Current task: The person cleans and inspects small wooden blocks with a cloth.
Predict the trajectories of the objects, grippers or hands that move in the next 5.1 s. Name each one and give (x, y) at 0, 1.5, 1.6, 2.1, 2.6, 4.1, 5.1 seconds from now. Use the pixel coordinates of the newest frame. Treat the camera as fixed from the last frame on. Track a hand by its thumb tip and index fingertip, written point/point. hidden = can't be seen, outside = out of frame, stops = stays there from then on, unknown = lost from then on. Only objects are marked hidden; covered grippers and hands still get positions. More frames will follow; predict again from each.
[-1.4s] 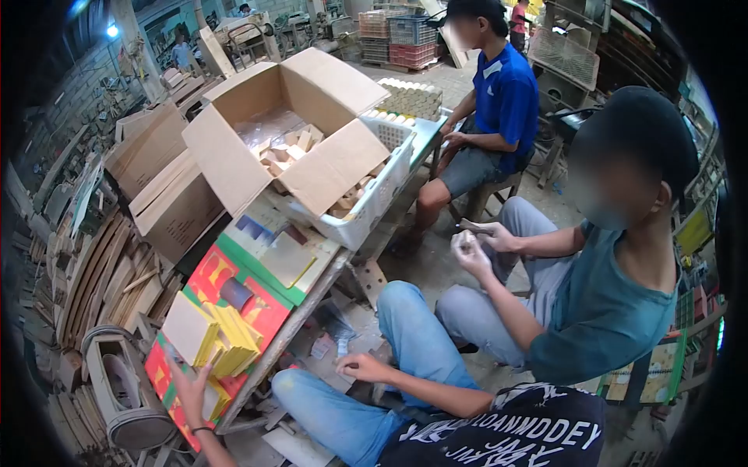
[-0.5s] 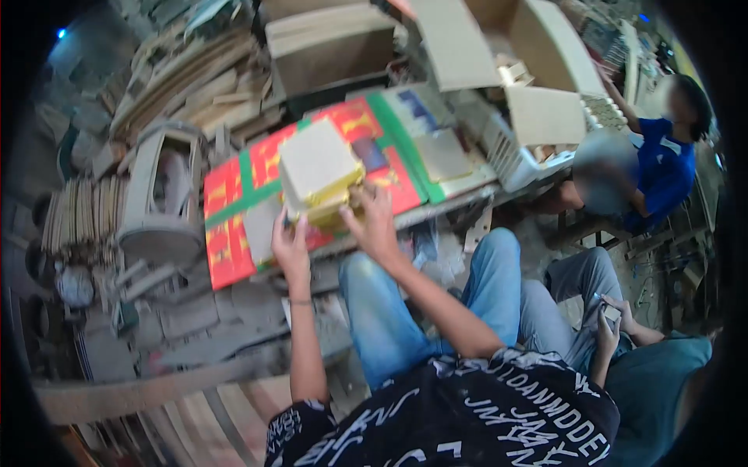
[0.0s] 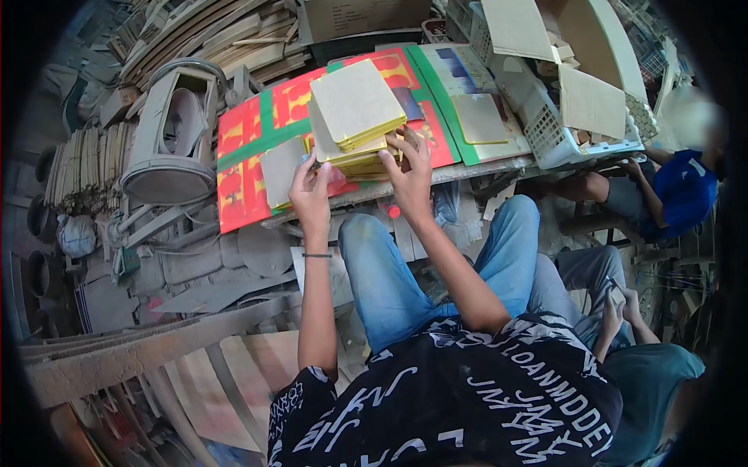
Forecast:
yellow-edged wooden board: (356, 102) (356, 102) (356, 102) (342, 101) (342, 103) (319, 248) (445, 259)
left hand: (326, 165)/(316, 152) (317, 159)/(309, 147) (317, 159)/(310, 147) (310, 147)/(304, 138) (305, 146)/(308, 136) (289, 277)/(300, 264) (443, 260)/(425, 258)
right hand: (382, 153)/(389, 138) (411, 148)/(408, 135) (416, 129)/(413, 114) (393, 138)/(385, 120) (394, 143)/(385, 124) (505, 225)/(505, 209) (461, 251)/(459, 237)

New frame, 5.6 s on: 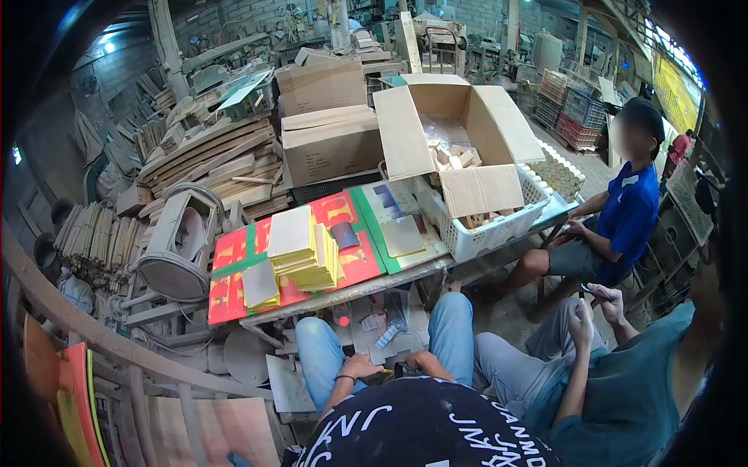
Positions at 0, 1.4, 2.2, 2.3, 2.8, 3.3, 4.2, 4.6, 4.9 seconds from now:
yellow-edged wooden board: (383, 371) (370, 348) (368, 351) (368, 351) (367, 349) (367, 348) (378, 347) (392, 343) (398, 336)
small piece of sandpaper: hidden (420, 337) (423, 329) (424, 328) (429, 325) (430, 327) (414, 342) (408, 329) (413, 335)
left hand: (383, 369)/(368, 362) (363, 341)/(358, 344) (360, 340)/(358, 347) (360, 339)/(357, 346) (357, 338)/(354, 343) (355, 339)/(355, 343) (365, 337)/(367, 342) (380, 338)/(383, 339) (380, 351)/(389, 336)
right hand: (410, 365)/(408, 364) (417, 333)/(418, 330) (415, 328)/(420, 328) (415, 327)/(423, 328) (423, 319)/(424, 321) (425, 323)/(421, 326) (403, 338)/(409, 335) (400, 336)/(407, 323) (405, 342)/(413, 322)

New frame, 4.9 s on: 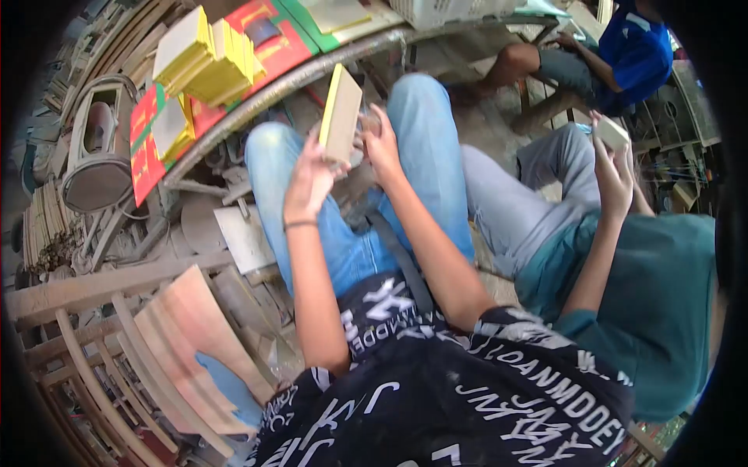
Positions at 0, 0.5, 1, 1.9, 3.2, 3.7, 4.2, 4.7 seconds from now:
yellow-edged wooden board: (340, 114) (364, 119) (376, 151) (342, 146) (331, 143) (319, 141) (321, 142) (312, 143)
small piece of sandpaper: (369, 121) hidden hidden (366, 137) (362, 139) (365, 138) (371, 133) (367, 130)
left hand: (317, 143)/(331, 123) (332, 152)/(363, 122) (344, 144)/(365, 142) (319, 135)/(345, 134) (307, 133)/(330, 126) (283, 138)/(314, 122) (280, 137)/(324, 116) (270, 140)/(309, 114)
right hand: (359, 132)/(367, 105) (388, 108)/(378, 99) (370, 117)/(361, 121) (364, 136)/(360, 122) (360, 120)/(355, 114) (364, 117)/(364, 108) (371, 111)/(370, 109) (364, 111)/(365, 105)

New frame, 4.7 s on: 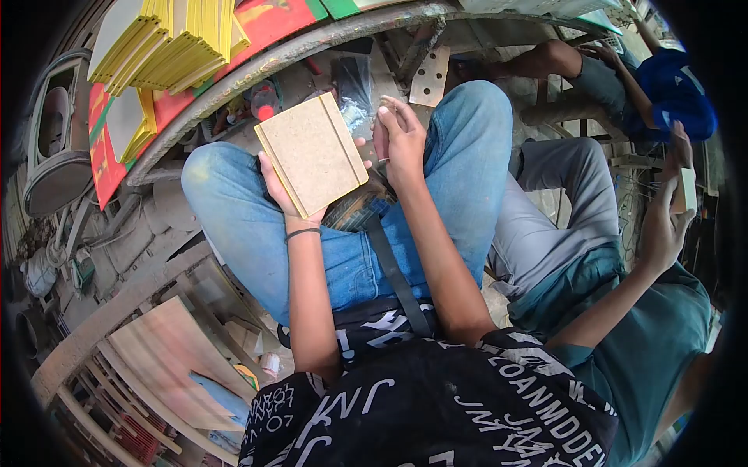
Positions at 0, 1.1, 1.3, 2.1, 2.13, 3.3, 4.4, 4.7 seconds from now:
small piece of sandpaper: (381, 134) (375, 143) stops
left hand: (254, 153)/(307, 109) (268, 151)/(308, 125) (271, 148)/(314, 123) unknown
right hand: (382, 110)/(383, 99) (368, 120)/(367, 108) (367, 120)/(365, 108) (361, 123)/(354, 112) (361, 123)/(354, 113) (357, 125)/(352, 112) (358, 125)/(355, 110) (361, 123)/(357, 109)

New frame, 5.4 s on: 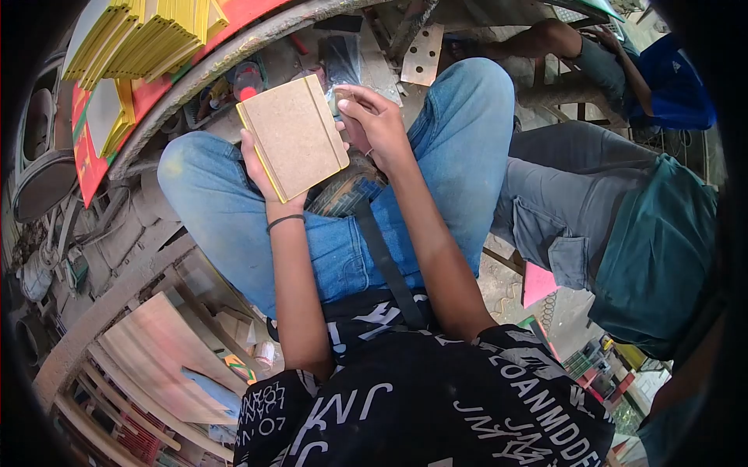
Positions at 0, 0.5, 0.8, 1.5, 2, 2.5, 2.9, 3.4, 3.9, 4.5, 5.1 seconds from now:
yellow-edged wooden board: (293, 137) (298, 138) (306, 137) (312, 137) (324, 147) hidden hidden hidden hidden (308, 152) (313, 153)
small piece of sandpaper: (354, 126) (359, 125) (363, 119) (385, 123) (338, 113) (309, 112) hidden hidden hidden hidden hidden
left hand: (239, 134)/(281, 101) (243, 132)/(286, 102) (250, 132)/(282, 110) (265, 125)/(314, 99) (293, 119)/(331, 107) unknown
right hand: (340, 102)/(335, 90) (348, 100)/(346, 88) (356, 99)/(355, 86) (375, 103)/(386, 85) (336, 119)/(335, 99) (322, 126)/(315, 92) (323, 120)/(314, 92) (316, 127)/(303, 98) (306, 134)/(292, 106) (306, 122)/(304, 89) (315, 124)/(309, 92)

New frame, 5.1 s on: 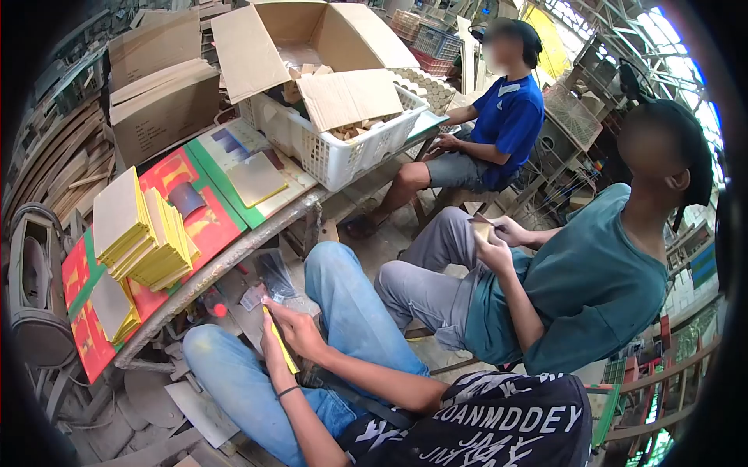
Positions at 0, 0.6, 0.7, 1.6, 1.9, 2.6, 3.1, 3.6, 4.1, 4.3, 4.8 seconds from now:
left hand: (264, 315)/(279, 308) (264, 316)/(272, 309) (266, 316)/(275, 310) (243, 325)/(262, 307) (244, 324)/(259, 308) (240, 330)/(252, 313) stops
right hand: (278, 318)/(269, 298) (278, 317)/(269, 301) (280, 318)/(270, 301) (270, 329)/(256, 315) (272, 326)/(259, 313) (267, 332)/(255, 318) (272, 325)/(261, 314) (272, 328)/(261, 316) (273, 322)/(263, 311) (273, 326)/(260, 316) (271, 329)/(259, 318)

